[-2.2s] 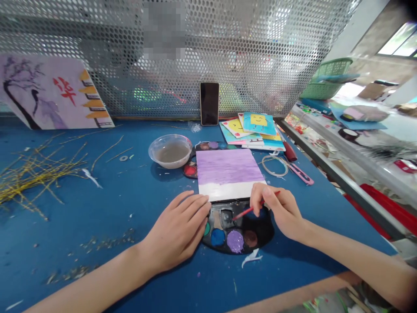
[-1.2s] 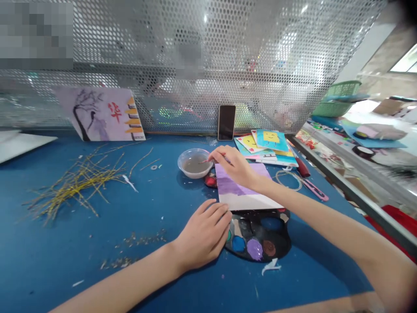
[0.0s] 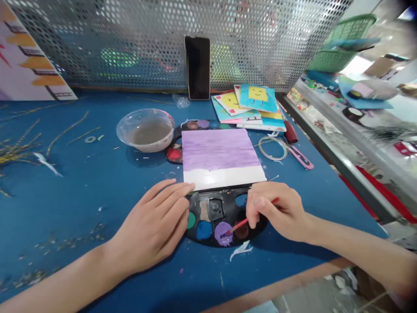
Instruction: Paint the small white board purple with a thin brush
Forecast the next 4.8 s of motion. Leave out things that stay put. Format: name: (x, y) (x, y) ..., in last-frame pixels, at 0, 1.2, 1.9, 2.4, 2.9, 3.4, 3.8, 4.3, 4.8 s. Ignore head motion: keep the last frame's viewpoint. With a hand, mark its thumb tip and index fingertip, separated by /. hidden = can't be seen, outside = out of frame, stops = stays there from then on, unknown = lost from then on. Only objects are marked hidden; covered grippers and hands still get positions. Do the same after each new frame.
thin red paintbrush: (250, 218) (251, 207) (256, 211) (259, 215) (253, 220) (251, 223) (254, 222) (249, 218) (250, 213)
right hand: (254, 198)/(255, 231) (262, 188)/(257, 215) (265, 189)/(263, 220) (270, 193)/(268, 225) (265, 201)/(258, 232) (258, 203)/(260, 236) (265, 201)/(264, 233) (264, 202)/(257, 231) (260, 198)/(258, 223)

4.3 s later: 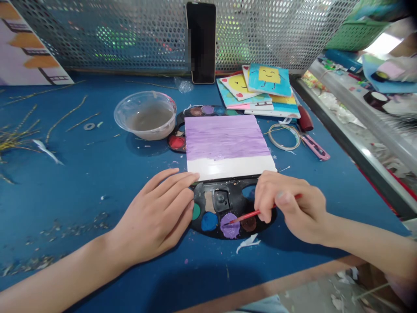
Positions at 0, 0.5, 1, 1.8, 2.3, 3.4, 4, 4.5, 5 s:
thin red paintbrush: (261, 210) (261, 205) (262, 211) (268, 210) (260, 209) (267, 206) (207, 148) (207, 152) (207, 153)
right hand: (281, 193)/(268, 224) (274, 189)/(270, 216) (283, 192)/(270, 223) (283, 190)/(276, 223) (277, 194)/(271, 222) (286, 185)/(274, 217) (213, 137)/(212, 158) (211, 138)/(211, 159) (212, 142)/(213, 162)

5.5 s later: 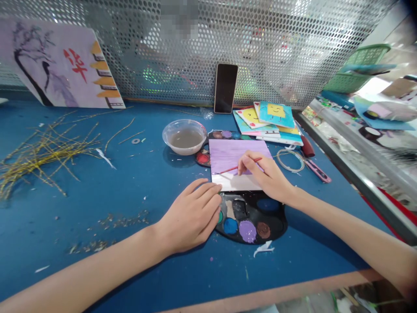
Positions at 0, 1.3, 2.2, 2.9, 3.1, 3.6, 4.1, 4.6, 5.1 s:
thin red paintbrush: (238, 167) (247, 163) (252, 163) (253, 163) (236, 170) (235, 171) (240, 170) stops
right hand: (243, 157)/(241, 173) (254, 152)/(251, 170) (257, 151)/(256, 170) (257, 150)/(255, 170) (245, 161)/(239, 176) (244, 163)/(239, 178) (245, 162)/(240, 177) (245, 163)/(242, 178) (250, 159)/(244, 176)

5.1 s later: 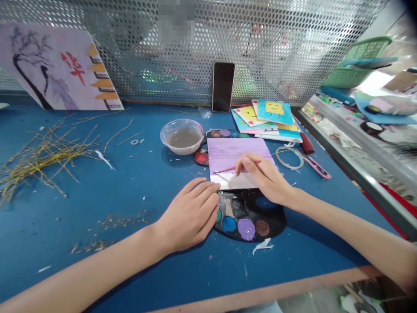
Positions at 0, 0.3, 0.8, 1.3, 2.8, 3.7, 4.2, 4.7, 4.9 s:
thin red paintbrush: (237, 168) (237, 166) (241, 167) (253, 164) (250, 164) (246, 161) (242, 165) (237, 169) (251, 165)
right hand: (246, 157)/(242, 174) (246, 157)/(241, 174) (247, 157)/(245, 174) (253, 151)/(254, 172) (251, 151)/(253, 172) (252, 149)/(250, 169) (248, 155)/(245, 172) (244, 159)/(242, 176) (250, 153)/(255, 173)

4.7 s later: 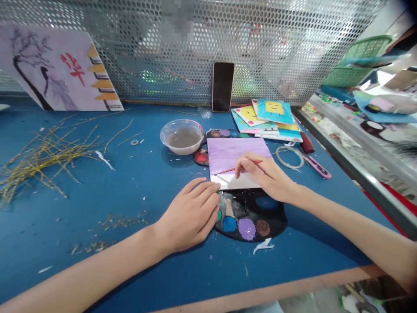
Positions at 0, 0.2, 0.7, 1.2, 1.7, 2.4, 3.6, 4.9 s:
thin red paintbrush: (237, 169) (251, 165) (256, 160) (267, 157) (296, 135) (287, 153) (303, 147) hidden
left hand: (217, 208)/(220, 205) (218, 207)/(220, 205) (218, 207)/(219, 205) (218, 208)/(219, 205) (218, 199)/(215, 198) (206, 150)/(200, 157) (196, 161)/(188, 158) (211, 165)/(202, 163)
right hand: (244, 159)/(242, 176) (250, 153)/(255, 172) (253, 148)/(259, 169) (267, 136)/(271, 163) (296, 134)/(286, 150) (291, 155)/(273, 158) (309, 130)/(297, 145) unknown

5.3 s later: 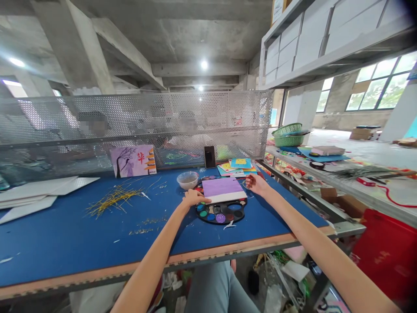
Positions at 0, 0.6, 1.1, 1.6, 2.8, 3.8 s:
thin red paintbrush: (248, 178) (251, 174) (244, 177) (226, 204) (189, 170) (188, 176)
small white board painted purple: (222, 186) (224, 182) (218, 171) (221, 172) (214, 172) (217, 177)
right hand: (247, 170)/(243, 172) (252, 169)/(255, 172) (242, 167)/(244, 181) (224, 186)/(229, 205) (183, 165)/(184, 166) (183, 172)/(185, 173)

